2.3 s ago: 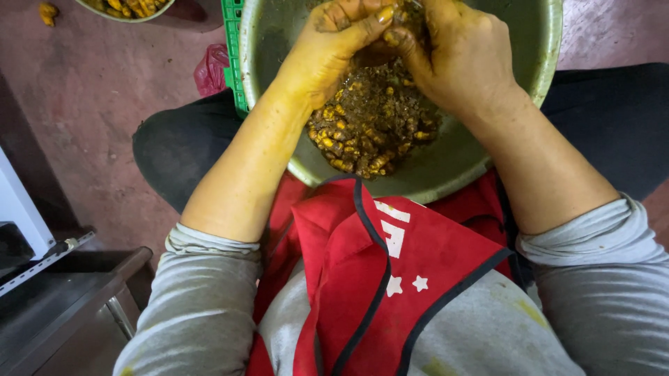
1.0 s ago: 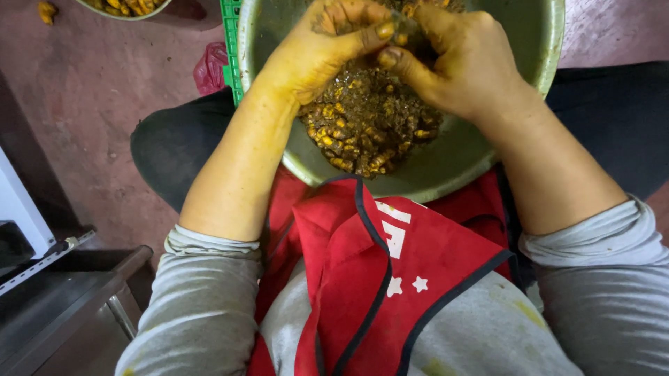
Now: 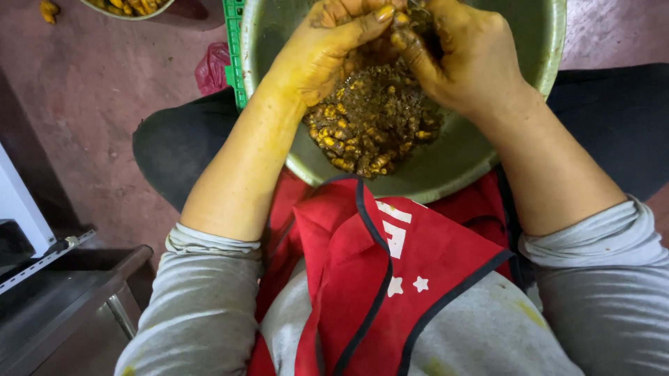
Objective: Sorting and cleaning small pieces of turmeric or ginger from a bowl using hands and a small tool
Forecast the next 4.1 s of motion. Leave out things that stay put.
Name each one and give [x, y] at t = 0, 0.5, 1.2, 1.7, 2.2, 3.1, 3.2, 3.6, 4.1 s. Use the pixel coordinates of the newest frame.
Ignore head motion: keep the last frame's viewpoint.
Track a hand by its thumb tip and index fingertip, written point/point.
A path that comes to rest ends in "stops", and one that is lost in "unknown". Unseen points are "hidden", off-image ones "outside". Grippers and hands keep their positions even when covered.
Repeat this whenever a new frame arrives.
small metal knife: [418, 13] [417, 8] [406, 21] [402, 23] [424, 12] [409, 18] [409, 16] [412, 8] [409, 5]
small stubby turmeric piece: [401, 19] [403, 17] [400, 30] [392, 24] [388, 5] [395, 17] stops
left hand: [389, 19]/[406, 15] [393, 28]/[403, 6] [393, 34]/[411, 18] [390, 25]/[400, 9] [377, 5]/[392, 1] [391, 23]/[402, 9] [391, 21]/[398, 9] [392, 19]/[393, 8] [389, 15]/[392, 12]
right hand: [402, 33]/[426, 33] [402, 29]/[430, 18] [403, 39]/[417, 10] [400, 38]/[426, 32] [412, 34]/[418, 16] [401, 34]/[413, 11] [402, 32]/[421, 24] [391, 35]/[415, 11] [394, 29]/[418, 12]

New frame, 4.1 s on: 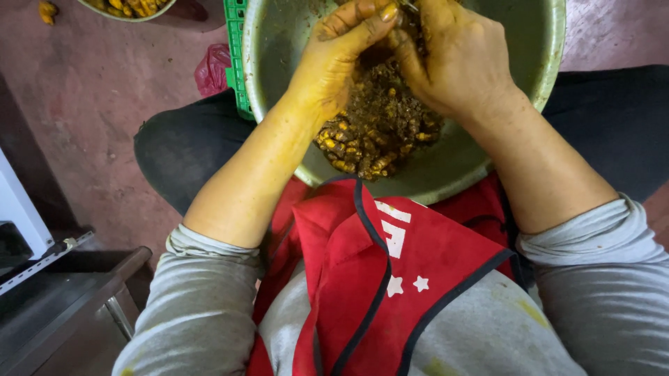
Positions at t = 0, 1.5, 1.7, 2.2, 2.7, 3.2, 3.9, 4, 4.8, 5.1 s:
small metal knife: [410, 7] [408, 10] [411, 11] [404, 18] [398, 23] [401, 9] outside [414, 0] [408, 12] [412, 2]
small stubby turmeric piece: [397, 17] [399, 20] [397, 16] [395, 18] [389, 14] [394, 19] outside outside [395, 13] [398, 9]
left hand: [391, 17]/[393, 14] [391, 22]/[396, 12] [390, 20]/[396, 9] [392, 23]/[399, 7] [385, 25]/[382, 15] [389, 23]/[398, 3] [378, 2]/outside [376, 5]/outside [388, 17]/[392, 14] [388, 15]/[396, 12]
right hand: [395, 31]/[419, 14] [399, 31]/[422, 13] [397, 30]/[423, 12] [398, 34]/[423, 26] [394, 35]/[421, 34] [393, 31]/[417, 17] [402, 27]/[420, 6] [401, 27]/[418, 1] [397, 25]/[425, 29] [403, 24]/outside

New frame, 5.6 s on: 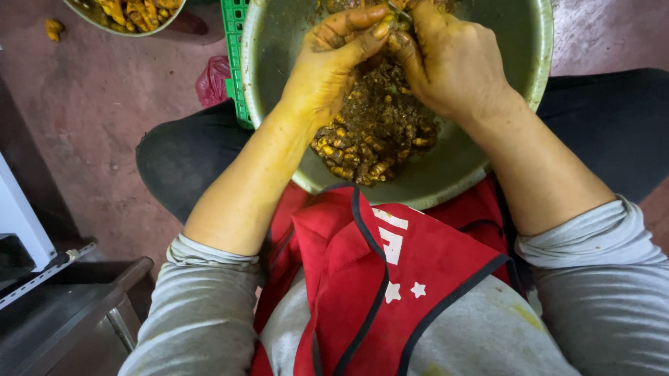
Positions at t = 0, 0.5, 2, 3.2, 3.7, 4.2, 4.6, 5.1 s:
small metal knife: [401, 17] [397, 24] [394, 24] [403, 14] [390, 28] [406, 13] [401, 25] [407, 11]
right hand: [397, 37]/[413, 12] [395, 38]/[422, 43] [393, 39]/[416, 43] [394, 32]/[416, 26] [389, 43]/[415, 44] [399, 37]/[408, 14] [396, 39]/[419, 39] [402, 32]/[409, 17]

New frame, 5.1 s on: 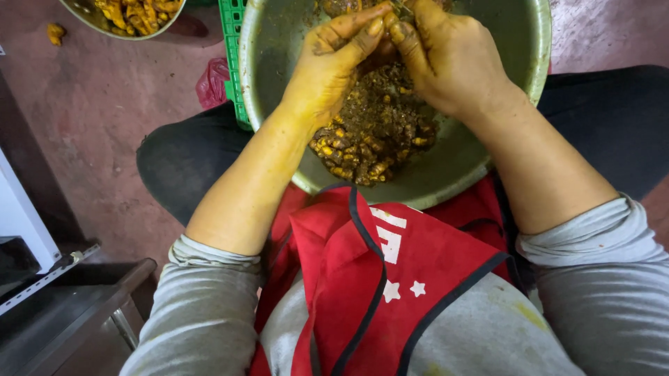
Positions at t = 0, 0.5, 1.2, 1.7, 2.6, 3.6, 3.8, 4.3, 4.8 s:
small metal knife: [402, 10] [389, 28] [400, 10] [395, 25] [397, 24] hidden hidden hidden hidden
small stubby turmeric piece: [389, 20] [385, 19] [387, 19] [385, 33] [386, 31] hidden hidden hidden hidden
left hand: [379, 30]/[388, 8] [379, 31]/[381, 13] [380, 33]/[381, 8] [379, 36]/[375, 21] [380, 35]/[376, 25] unknown
right hand: [398, 31]/[405, 17] [385, 41]/[411, 46] [390, 33]/[407, 9] [391, 38]/[419, 48] [389, 39]/[414, 49] [371, 52]/[400, 57] [369, 65]/[395, 57] [362, 87]/[384, 53] [362, 98]/[372, 59]

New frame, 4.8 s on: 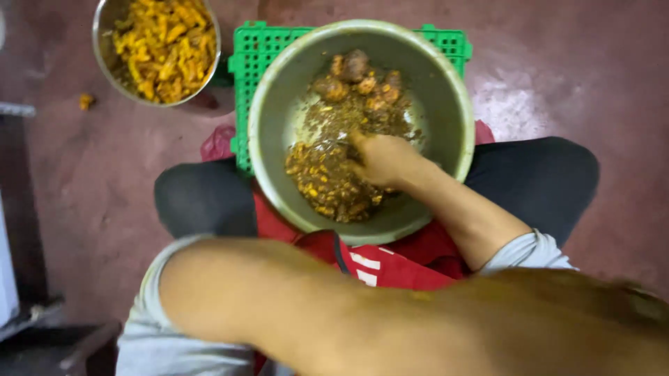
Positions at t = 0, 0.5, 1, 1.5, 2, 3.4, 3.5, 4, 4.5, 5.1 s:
small metal knife: hidden hidden [359, 117] [362, 121] [382, 103] [368, 115] [367, 112] [368, 113] [363, 128] [366, 122]
long slender turmeric piece: hidden hidden hidden hidden [347, 125] [362, 127] [361, 126] stops
left hand: [381, 160]/[394, 141] [463, 324]/[471, 304] [327, 168]/[328, 136] [338, 206]/[339, 203] [348, 121]/[354, 109] [358, 122]/[367, 108] [357, 122]/[366, 107] [359, 123]/[366, 110] [355, 127]/[360, 109] [357, 120]/[365, 103]
right hand: [345, 164]/[354, 138] [343, 178]/[353, 151] [366, 138]/[377, 131] [381, 143]/[370, 123] [378, 122]/[389, 121] [357, 146]/[374, 116] [356, 146]/[376, 114] [351, 146]/[379, 113] [356, 145]/[382, 133] [352, 143]/[372, 126]

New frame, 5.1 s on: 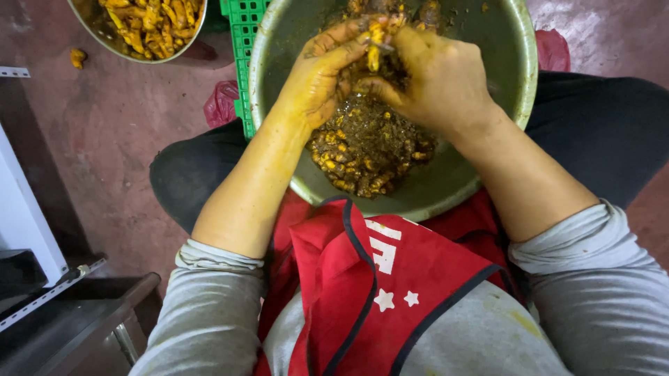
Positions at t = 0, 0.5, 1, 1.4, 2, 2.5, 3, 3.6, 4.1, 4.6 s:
small metal knife: [383, 46] [383, 32] [384, 32] [376, 62] [368, 71] [380, 59] [370, 65] [376, 67] [380, 45] [381, 32]
right hand: [366, 78]/[391, 51] [371, 81]/[401, 34] [366, 81]/[397, 31] [369, 79]/[397, 57] [368, 85]/[393, 74] [371, 76]/[399, 59] [366, 84]/[393, 64] [362, 81]/[394, 66] [380, 64]/[395, 54] [364, 79]/[398, 32]

